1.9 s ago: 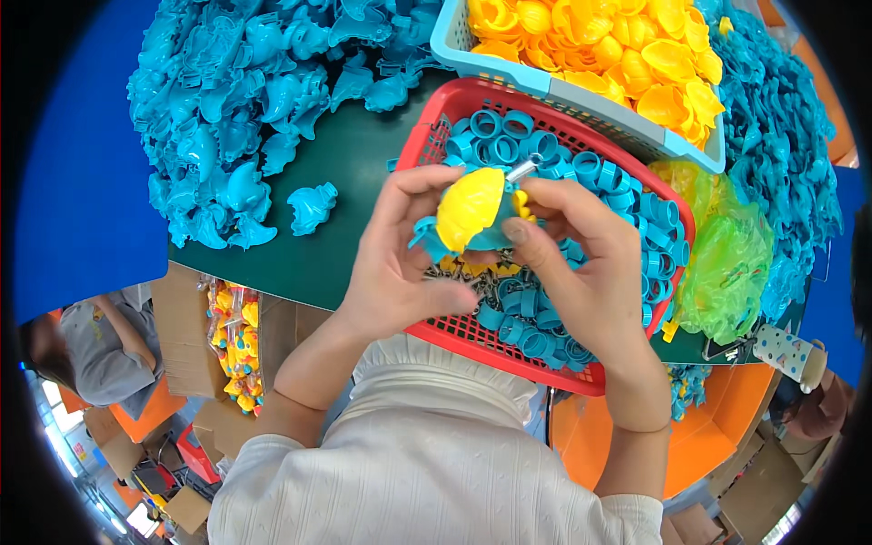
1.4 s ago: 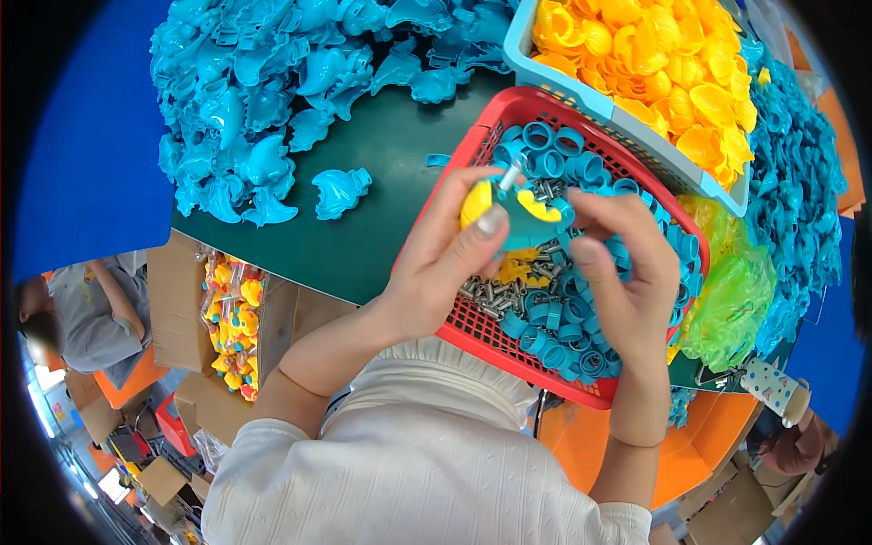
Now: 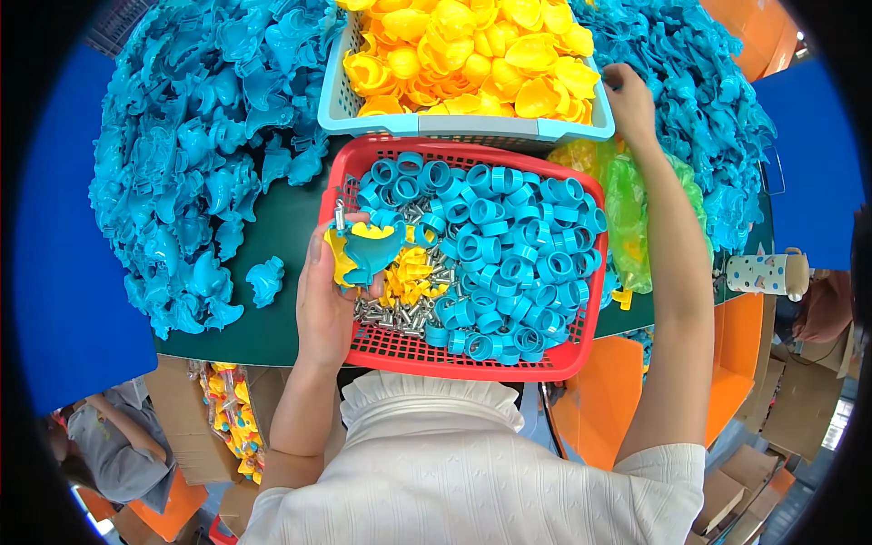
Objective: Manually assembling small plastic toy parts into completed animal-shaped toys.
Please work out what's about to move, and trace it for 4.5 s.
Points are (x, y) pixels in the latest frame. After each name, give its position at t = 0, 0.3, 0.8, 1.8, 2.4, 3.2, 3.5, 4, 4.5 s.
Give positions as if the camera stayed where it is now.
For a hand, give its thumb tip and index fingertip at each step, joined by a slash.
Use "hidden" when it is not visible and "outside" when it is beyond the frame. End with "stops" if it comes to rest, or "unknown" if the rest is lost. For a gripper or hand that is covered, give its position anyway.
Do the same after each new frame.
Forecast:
blue dinosaur toy body with yellow belly and spring: (365, 251) (362, 254) (370, 255) (385, 251) (367, 242) (388, 260) (390, 263) (396, 263) (399, 260)
blue dinosaur half shell: hidden (656, 73) (454, 195) (425, 233) (415, 256) (422, 246) (424, 249) (429, 257) (423, 248)
left hand: (315, 240)/(359, 219) (312, 241)/(358, 222) (363, 298)/(353, 229) (402, 296)/(373, 223) (351, 259)/(361, 202) (420, 312)/(379, 224) (423, 315)/(375, 230) (425, 310)/(387, 239) (430, 311)/(399, 231)
right hand: (605, 80)/(610, 67) (667, 76)/(672, 71) (495, 185)/(488, 156) (430, 290)/(432, 178) (424, 310)/(416, 202) (430, 305)/(420, 201) (428, 303)/(420, 201) (432, 302)/(414, 209) (420, 296)/(425, 173)

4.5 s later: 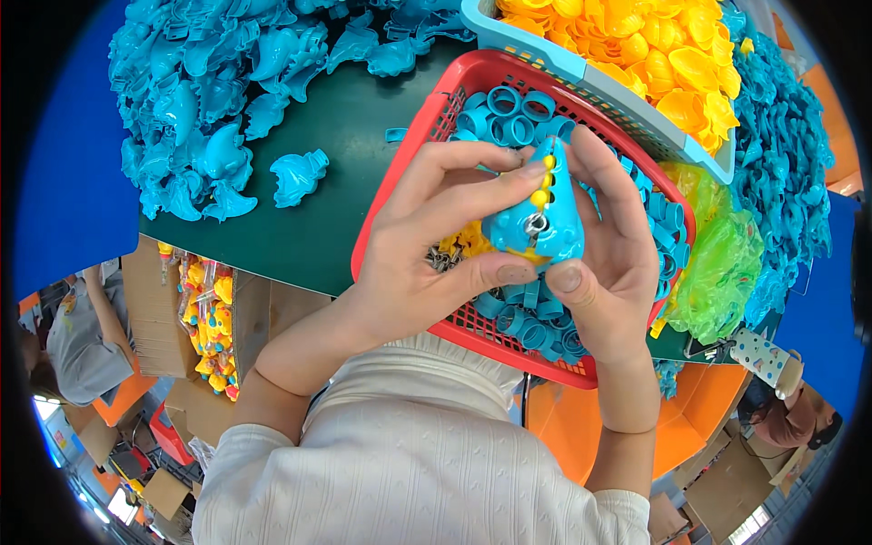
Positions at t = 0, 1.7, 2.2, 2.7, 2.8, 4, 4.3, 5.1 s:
blue dinosaur toy body with yellow belly and spring: (525, 218) (502, 221) (503, 221) (507, 223) (509, 223) (513, 250) (531, 235) (503, 249)
blue dinosaur half shell: (563, 218) (556, 225) (556, 225) (554, 229) (556, 229) (517, 230) (538, 215) (502, 269)
left hand: (531, 290)/(536, 183) (499, 290)/(508, 178) (500, 286)/(503, 179) (507, 290)/(513, 190) (508, 290)/(514, 191) (533, 291)/(536, 194) (515, 303)/(516, 181) (511, 323)/(520, 198)
right hand: (557, 280)/(587, 132) (546, 292)/(562, 158) (545, 288)/(564, 158) (547, 287)/(559, 163) (547, 285)/(556, 163) (533, 272)/(549, 236) (531, 275)/(564, 199) (549, 308)/(557, 231)

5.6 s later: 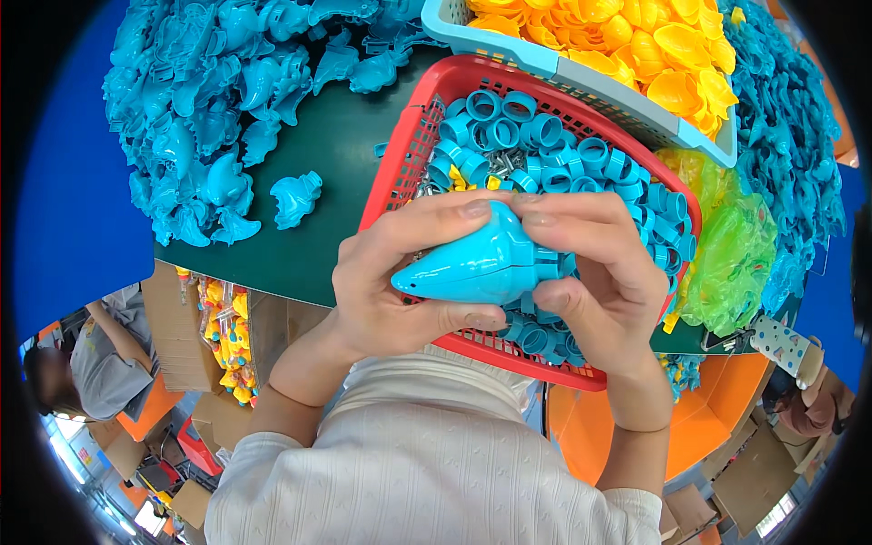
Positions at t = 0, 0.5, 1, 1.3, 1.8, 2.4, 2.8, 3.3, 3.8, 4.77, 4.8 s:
blue dinosaur toy body with yellow belly and spring: (480, 262) (478, 268) (460, 233) (453, 229) (443, 210) (451, 224) (444, 226) (472, 243) (736, 393) hidden hidden
blue plastic ring cap: hidden hidden hidden hidden hidden (523, 222) (493, 224) (524, 247) hidden hidden hidden
blue dinosaur half shell: (294, 198) (294, 198) (294, 198) (294, 198) (294, 198) (294, 198) (294, 198) (294, 198) (294, 198) (348, 181) (375, 184)
left hand: (502, 326)/(494, 216) (495, 333)/(501, 216) (400, 176)/(462, 194) (413, 172)/(459, 184) (407, 196)/(435, 162) (444, 225)/(436, 176) (445, 228)/(434, 178) (422, 210)/(439, 144) (460, 268)/(474, 246) (338, 188)/(318, 132) (366, 194)/(339, 126)
right hand: (523, 299)/(534, 234) (516, 314)/(532, 240) (537, 239)/(537, 221) (537, 230)/(541, 216) (527, 230)/(528, 206) (530, 249)/(530, 191) (499, 264)/(500, 193) (529, 278)/(541, 203) (733, 408)/(735, 396) (514, 251)/(512, 231) (510, 245)/(507, 228)

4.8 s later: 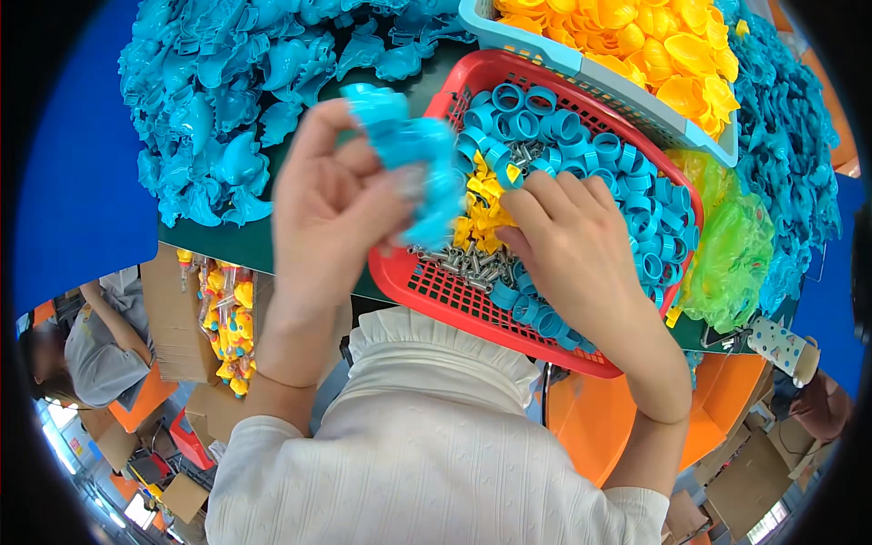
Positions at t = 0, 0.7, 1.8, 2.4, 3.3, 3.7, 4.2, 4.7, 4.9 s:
blue dinosaur half shell: (413, 161) (485, 197) (501, 233) (498, 232) (438, 139) (458, 153) (458, 154) (434, 142) (433, 145)
small yellow spike strip: hidden hidden (531, 201) (532, 202) (477, 135) (503, 160) (503, 165) (475, 148) (476, 149)
left hand: (404, 170)/(378, 105) (470, 181)/(445, 151) (530, 281)/(477, 210) (523, 288)/(476, 207) (391, 142)/(414, 95) (417, 150)/(433, 100) (420, 152)/(441, 105) (391, 143)/(416, 100) (387, 140)/(411, 99)
right hand: (526, 233)/(526, 215) (533, 219)/(530, 208) (539, 219)/(556, 202) (536, 227)/(547, 200) (548, 197)/(546, 179) (521, 222)/(516, 202) (569, 181)/(570, 158) (571, 151)/(570, 138) (552, 183)/(546, 171)

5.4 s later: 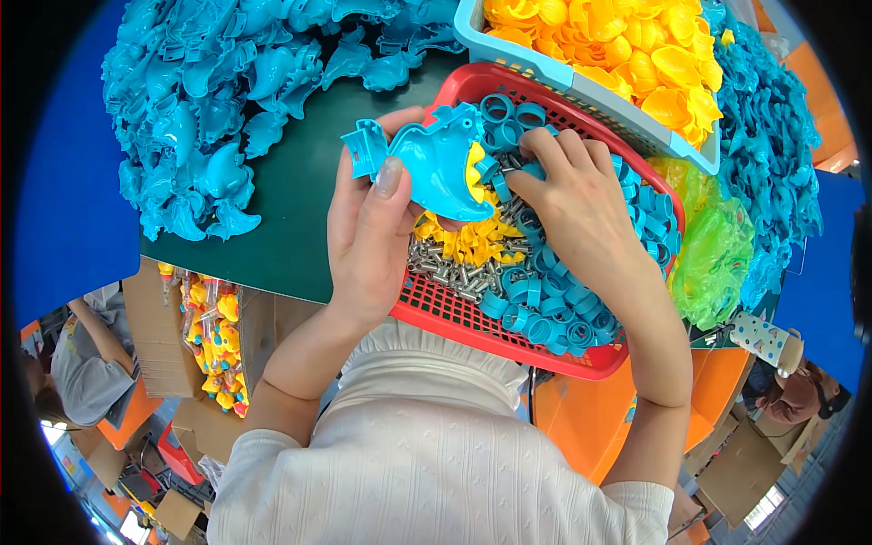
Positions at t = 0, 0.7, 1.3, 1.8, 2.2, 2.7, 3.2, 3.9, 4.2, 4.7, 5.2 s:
blue dinosaur half shell: (431, 163) (494, 225) (479, 227) (438, 221) (420, 211) (482, 205) (483, 223) (482, 242) (477, 243) stops
small yellow spike strip: (476, 172) (522, 251) (509, 253) (510, 248) (509, 244) (509, 240) (509, 257) (514, 269) (513, 266) (503, 273) (501, 272)
small metal spring: hidden (552, 205) (532, 226) (503, 247) (495, 233) (539, 208) (538, 228) (543, 241) hidden hidden hidden
yellow curved belly piece: hidden hidden hidden hidden hidden hidden (684, 98) (564, 195) (508, 199) (490, 208) (480, 200)
left hand: (389, 158)/(407, 114) (487, 228)/(484, 180) (483, 232)/(469, 172) (494, 228)/(462, 184) (467, 214)/(443, 174) (499, 219)/(495, 167) (501, 240)/(491, 181) (471, 274)/(482, 193) (477, 280)/(472, 194) (471, 261)/(463, 190) (467, 223)/(463, 194)
right hand: (540, 194)/(531, 186) (556, 223)/(564, 201) (544, 246)/(549, 233) (506, 271)/(527, 261) (528, 254)/(539, 217) (619, 78)/(636, 86) (692, 101)/(683, 84) (554, 204)/(559, 155) (516, 202)/(523, 180) (519, 214)/(528, 204) (515, 210)/(523, 202)

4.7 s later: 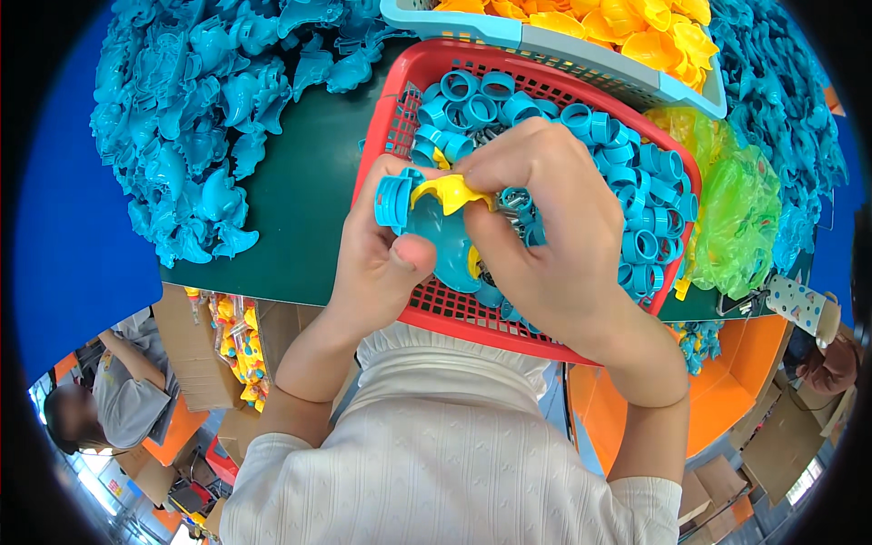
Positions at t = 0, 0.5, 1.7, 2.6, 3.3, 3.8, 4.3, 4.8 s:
blue dinosaur half shell: (439, 232) (444, 235) (406, 186) (445, 159) (441, 167) (438, 167) (443, 199) (453, 221)
small yellow spike strip: (474, 262) (476, 259) (452, 172) (453, 131) (450, 137) (446, 136) (442, 167) (465, 186)
small metal spring: hidden hidden (451, 124) (407, 116) (403, 123) (399, 123) (384, 151) (410, 155)
yellow curved belly piece: (451, 192) (440, 186) (388, 149) (402, 172) (399, 176) (394, 175) (389, 205) (391, 212)
blue dinosaur half shell: hidden hidden hidden hidden hidden (744, 128) (742, 141) (524, 161)
left hand: (419, 256)/(430, 177) (419, 213)/(432, 182) (358, 197)/(380, 132) (433, 191)/(419, 116) (430, 193)/(419, 130) (421, 190)/(416, 128) (405, 239)/(416, 142) (386, 254)/(438, 160)
right hand: (490, 193)/(488, 181) (486, 190)/(483, 181) (476, 200)/(478, 156) (742, 44)/(744, 39) (723, 119)/(731, 106) (750, 113)/(750, 109) (803, 149)/(798, 121) (557, 132)/(541, 76)

